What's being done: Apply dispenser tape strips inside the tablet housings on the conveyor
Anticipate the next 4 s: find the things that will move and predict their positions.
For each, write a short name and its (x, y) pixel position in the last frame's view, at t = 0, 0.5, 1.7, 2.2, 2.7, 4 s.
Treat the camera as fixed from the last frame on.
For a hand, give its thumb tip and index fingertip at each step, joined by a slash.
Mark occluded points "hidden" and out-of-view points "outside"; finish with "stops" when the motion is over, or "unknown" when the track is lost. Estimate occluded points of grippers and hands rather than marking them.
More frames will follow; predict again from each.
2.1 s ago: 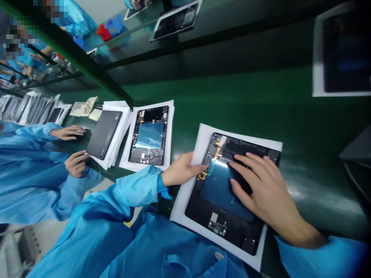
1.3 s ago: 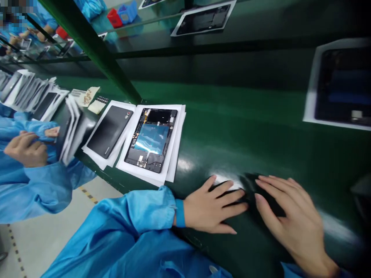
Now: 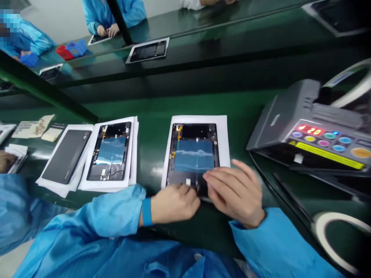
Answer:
open tablet housing with blue battery on white sheet: (194, 157) (183, 190) (190, 186) stops
small white tape strip: (299, 158) hidden hidden (215, 155) (215, 158) (215, 158)
left hand: (194, 199)/(190, 201) (173, 226)/(169, 224) (188, 237)/(178, 222) (189, 201)/(180, 203) (190, 205)/(178, 205) (189, 205)/(178, 205)
right hand: (209, 180)/(203, 178) (203, 194)/(202, 180) unknown

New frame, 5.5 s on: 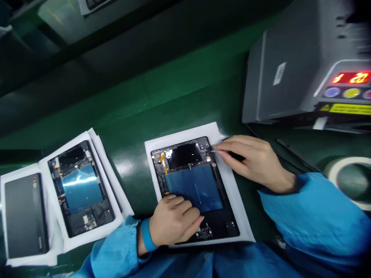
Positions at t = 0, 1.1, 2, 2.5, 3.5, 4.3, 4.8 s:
small white tape strip: (212, 150) (211, 151) (211, 171) (212, 162) (209, 153) stops
left hand: (203, 216)/(195, 217) (214, 189)/(203, 192) (205, 160)/(202, 164) (205, 160)/(202, 163) (206, 159)/(202, 164) (202, 155)/(202, 159) (202, 153)/(202, 157)
right hand: (221, 152)/(215, 151) (218, 154)/(210, 153) (216, 170)/(208, 158) (217, 165)/(212, 155) (214, 156)/(211, 152) (277, 176)/(280, 160) outside

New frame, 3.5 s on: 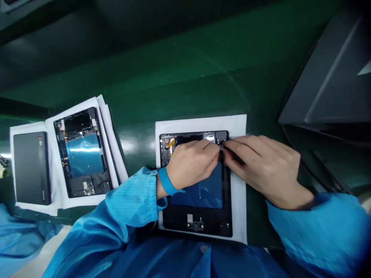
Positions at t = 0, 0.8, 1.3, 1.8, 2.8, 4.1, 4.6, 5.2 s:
small white tape strip: hidden hidden outside (266, 197) (170, 144) stops
left hand: (218, 153)/(211, 157) (214, 147)/(214, 151) (216, 145)/(213, 149) (196, 180)/(190, 173) (171, 171)/(172, 148) (170, 172)/(170, 151) (170, 173)/(171, 154) (168, 167)/(169, 152)
right hand: (228, 151)/(225, 146) (299, 187)/(315, 172) outside (255, 199)/(245, 194) (177, 147)/(174, 144) (174, 154)/(169, 145) (174, 156)/(169, 148) (190, 173)/(183, 163)

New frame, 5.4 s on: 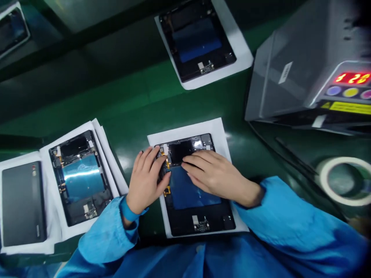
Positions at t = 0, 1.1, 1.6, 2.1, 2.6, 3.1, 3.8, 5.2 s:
open tablet housing with blue battery on white sheet: (196, 39) (169, 60) (164, 60) (202, 185) (208, 184) stops
small white tape strip: (318, 121) (318, 121) (318, 121) (318, 121) (318, 121) (290, 143) (245, 145) (245, 165)
left hand: (168, 172)/(167, 158) (167, 195)/(166, 179) (165, 195)/(164, 179) (166, 194)/(165, 176) (165, 186)/(170, 176) (170, 181)/(172, 177) (234, 154)/(228, 154) (239, 152)/(235, 155)
right hand: (190, 171)/(183, 165) (178, 92)/(204, 80) (183, 85)/(188, 80) (218, 257)/(205, 255) (324, 140)/(331, 120) (286, 146)/(287, 147) (256, 145)/(239, 144) (247, 164)/(239, 149)

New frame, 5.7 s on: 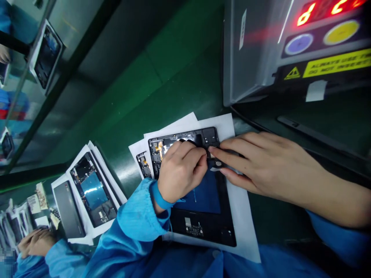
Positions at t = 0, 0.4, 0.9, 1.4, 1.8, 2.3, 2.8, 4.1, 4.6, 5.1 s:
small white tape strip: (216, 169) (214, 171) (211, 173) (211, 174) (210, 173) (213, 167) (210, 153) (213, 146) (212, 147) (210, 148)
right hand: (222, 165)/(213, 150) (221, 167)/(211, 153) (219, 169)/(210, 155) (219, 171)/(210, 158) (218, 169)/(209, 157) (222, 166)/(214, 157) (217, 153)/(210, 147) (221, 151)/(219, 146) (220, 149)/(220, 147) (219, 151)/(217, 148)

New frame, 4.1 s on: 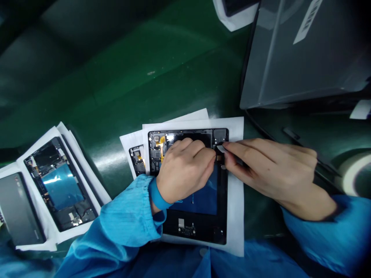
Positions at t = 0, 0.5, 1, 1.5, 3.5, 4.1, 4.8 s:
open tablet housing with blue battery on white sheet: (189, 188) (189, 188) (189, 188) (193, 191) (185, 197) (171, 197) (172, 201)
small white tape strip: hidden hidden hidden hidden (214, 165) (170, 142) (166, 143)
left hand: (215, 156)/(211, 161) (215, 156)/(210, 161) (215, 157)/(209, 161) (214, 159)/(208, 161) (166, 184)/(161, 165) (162, 182)/(163, 165) (161, 182)/(161, 165)
right hand: (226, 153)/(228, 148) (227, 150)/(228, 149) (225, 153)/(224, 149) (223, 156)/(222, 151) (223, 179)/(219, 173) (166, 149)/(162, 144) (161, 150)/(160, 146)

